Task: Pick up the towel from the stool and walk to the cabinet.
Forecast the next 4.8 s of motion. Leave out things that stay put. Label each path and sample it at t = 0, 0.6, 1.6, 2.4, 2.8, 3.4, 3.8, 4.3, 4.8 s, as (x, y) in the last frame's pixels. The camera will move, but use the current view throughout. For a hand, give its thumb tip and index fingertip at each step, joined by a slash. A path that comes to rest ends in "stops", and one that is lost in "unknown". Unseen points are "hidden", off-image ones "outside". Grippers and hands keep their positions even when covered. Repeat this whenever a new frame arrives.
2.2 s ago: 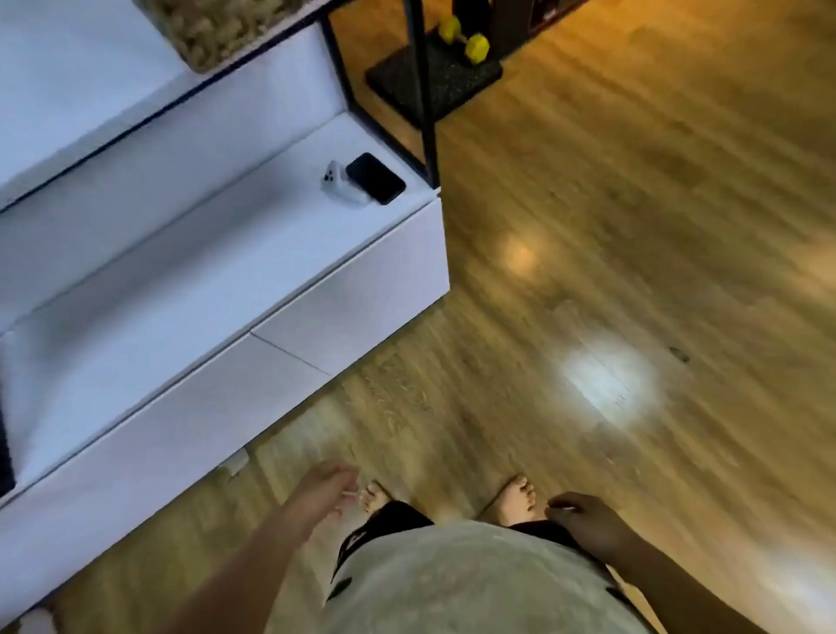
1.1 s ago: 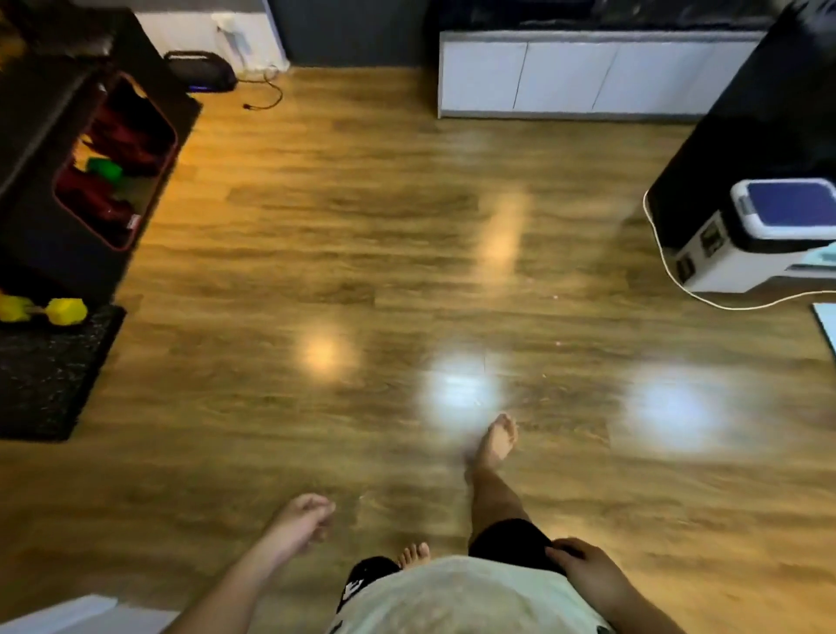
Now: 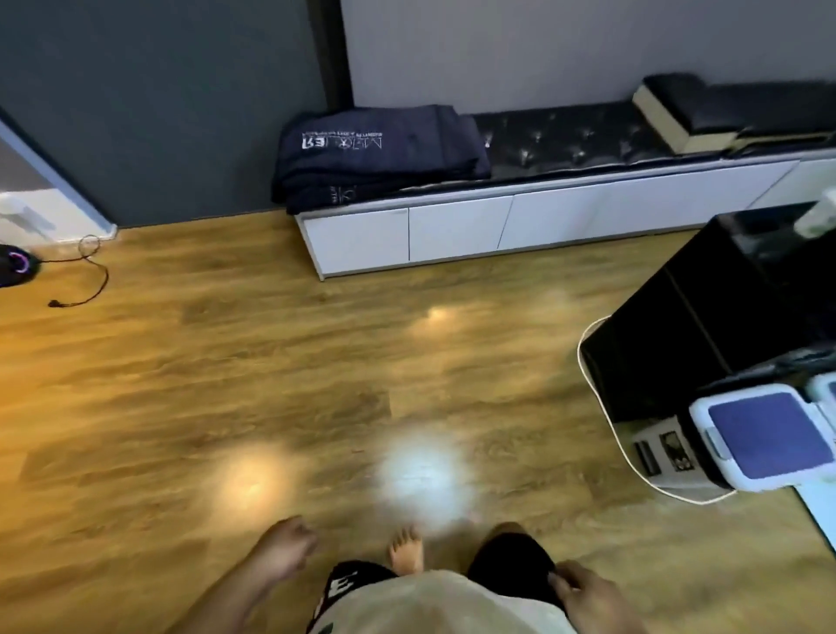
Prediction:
navy towel with white logo: (381, 144) (381, 144) (381, 144) (383, 150) (381, 160) (385, 177) (385, 180) (382, 169) (387, 148)
stack of navy towels: (372, 187) (372, 187) (372, 187) (372, 187) (372, 187) (372, 187) (389, 157) (381, 148) (389, 123)
left hand: (309, 504)/(313, 509) (354, 316)/(355, 324) (343, 159)/(347, 167) (330, 160)/(332, 160) (300, 149)/(304, 158) (302, 151)/(289, 164) (304, 159)/(307, 167) (305, 141)/(301, 163) (334, 106)/(332, 117)
right hand: (541, 573)/(542, 578) (478, 254)/(481, 265) (428, 150)/(427, 163) (477, 110)/(477, 120) (459, 115)/(462, 135) (461, 116)/(473, 139) (449, 121)/(461, 152) (432, 112)/(446, 131) (441, 98)/(437, 90)

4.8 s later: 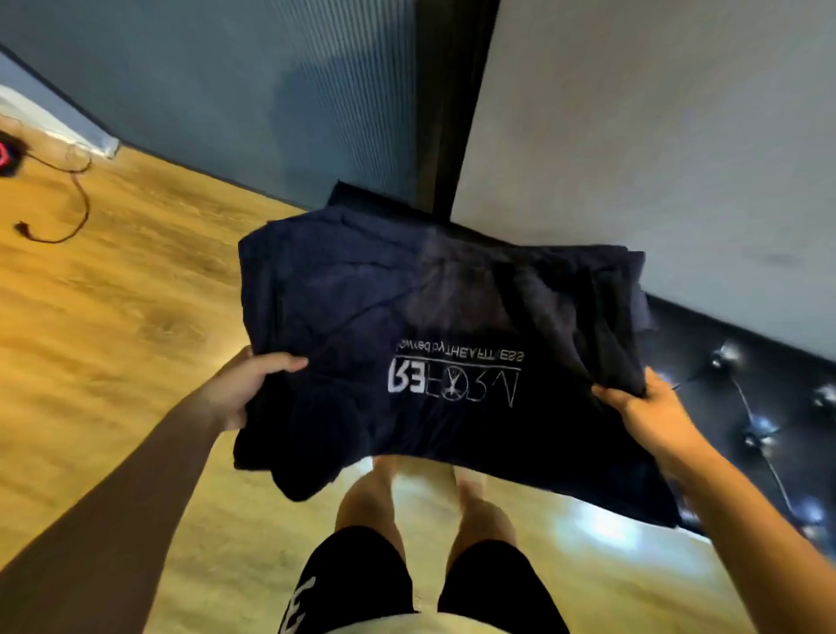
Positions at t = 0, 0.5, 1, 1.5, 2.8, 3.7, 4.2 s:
navy towel with white logo: (444, 359) outside outside outside hidden hidden hidden
stack of navy towels: (451, 373) outside hidden hidden hidden hidden hidden
left hand: (315, 366)/(320, 349) outside outside unknown
right hand: (592, 391)/(595, 371) (417, 598)/(376, 533) outside outside unknown

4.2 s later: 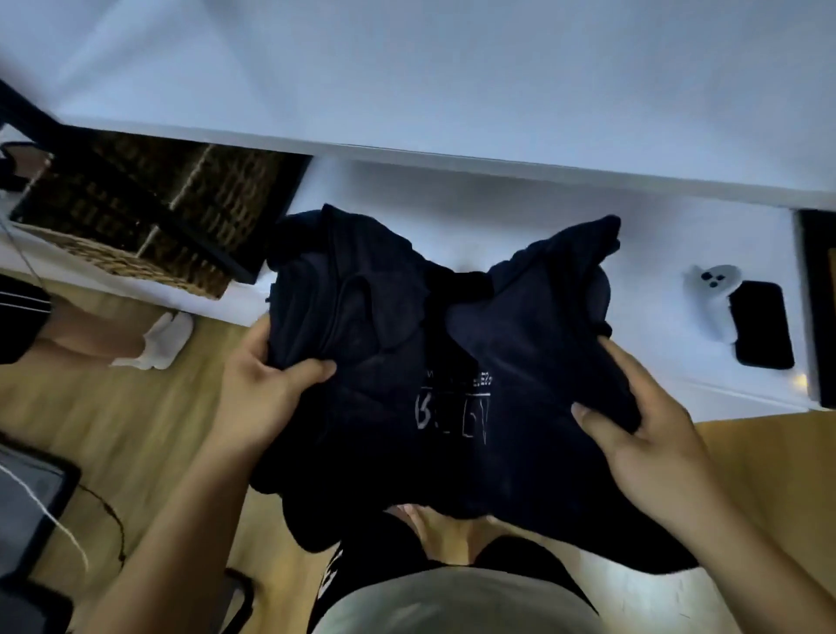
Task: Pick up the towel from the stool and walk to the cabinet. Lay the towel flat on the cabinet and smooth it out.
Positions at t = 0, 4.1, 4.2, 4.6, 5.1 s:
navy towel with white logo: (451, 386) (369, 152) (369, 6) (425, 119) (434, 55)
stack of navy towels: (451, 405) (436, 279) stops
left hand: (336, 365)/(321, 312) outside outside (288, 14)/outside outside
right hand: (572, 404)/(586, 344) outside outside (589, 23)/outside outside

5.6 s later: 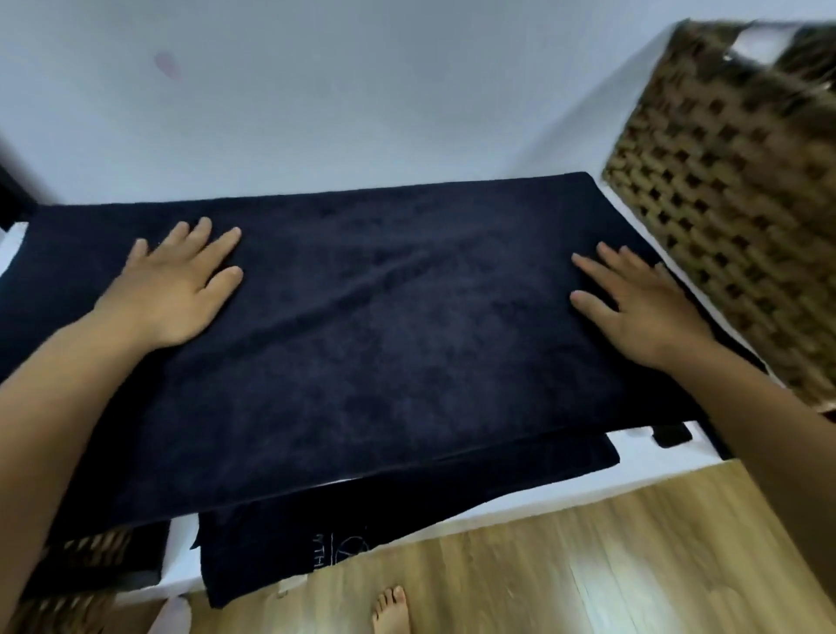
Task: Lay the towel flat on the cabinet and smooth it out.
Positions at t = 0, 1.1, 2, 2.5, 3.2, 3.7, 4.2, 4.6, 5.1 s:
navy towel with white logo: (366, 327) (423, 324) (452, 297) (482, 295) (486, 287) (431, 313) (345, 320) (373, 334) (335, 366)
left hand: (233, 270)/(229, 233) (546, 289)/(517, 230) (627, 211)/(597, 199) (624, 164)/(607, 177) (619, 155)/(599, 178) (537, 237)/(520, 211) (516, 218)/(489, 192) (319, 281)/(290, 242) (173, 397)/(89, 348)
right hand: (575, 298)/(577, 261) (737, 407)/(705, 368) (740, 400)/(711, 371) (759, 362)/(762, 352) (783, 365)/(746, 369) (730, 329)/(713, 297) (622, 349)/(607, 294) (469, 270)/(475, 228) (245, 259)/(246, 221)

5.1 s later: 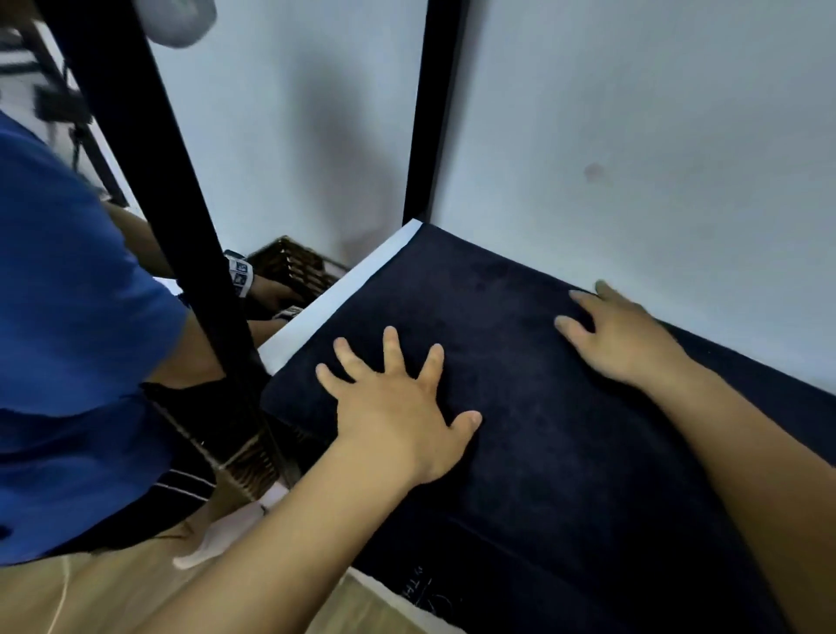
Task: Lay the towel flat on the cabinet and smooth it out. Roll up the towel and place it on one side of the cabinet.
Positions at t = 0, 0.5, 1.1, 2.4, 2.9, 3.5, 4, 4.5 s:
navy towel with white logo: (588, 457) (584, 430) (586, 431) (700, 428) (632, 412) (625, 415) (631, 424) (688, 458)
left hand: (478, 400)/(440, 329) (495, 286)/(485, 252) (501, 265)/(482, 240) outside outside outside outside outside
right hand: (552, 324)/(560, 294) (692, 398)/(687, 360) outside outside outside outside outside outside

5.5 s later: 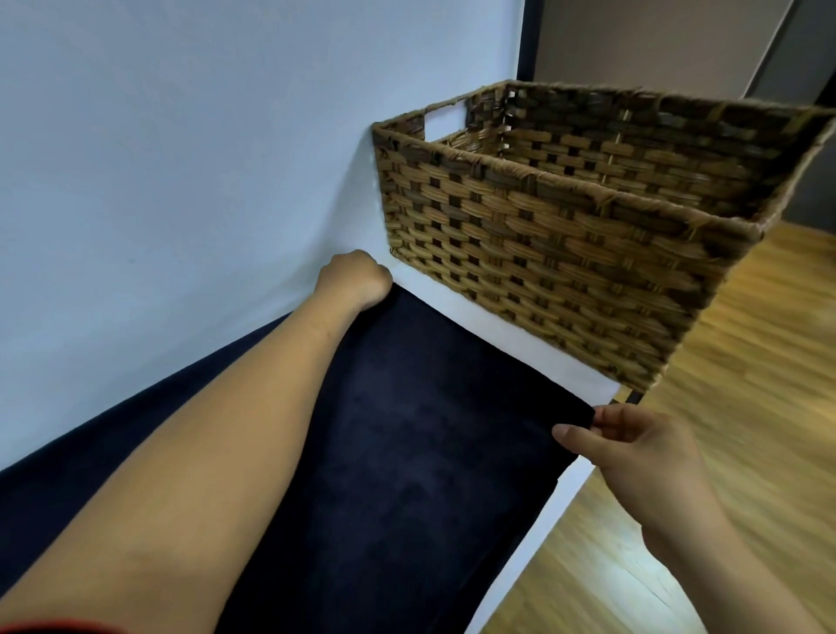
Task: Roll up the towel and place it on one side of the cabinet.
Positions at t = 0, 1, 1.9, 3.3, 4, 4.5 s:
navy towel with white logo: (300, 510) (308, 477) (288, 485) (306, 487) (278, 489) (298, 483)
left hand: (375, 269)/(369, 283) (363, 285)/(385, 281) (360, 284)/(355, 292) (339, 280)/(339, 280) (347, 277)/(366, 272) (351, 274)/(355, 274)
right hand: (552, 427)/(578, 423) (564, 456)/(577, 447) (559, 415)/(561, 458) (564, 408)/(562, 394) (563, 399)/(563, 382) (557, 399)/(558, 369)

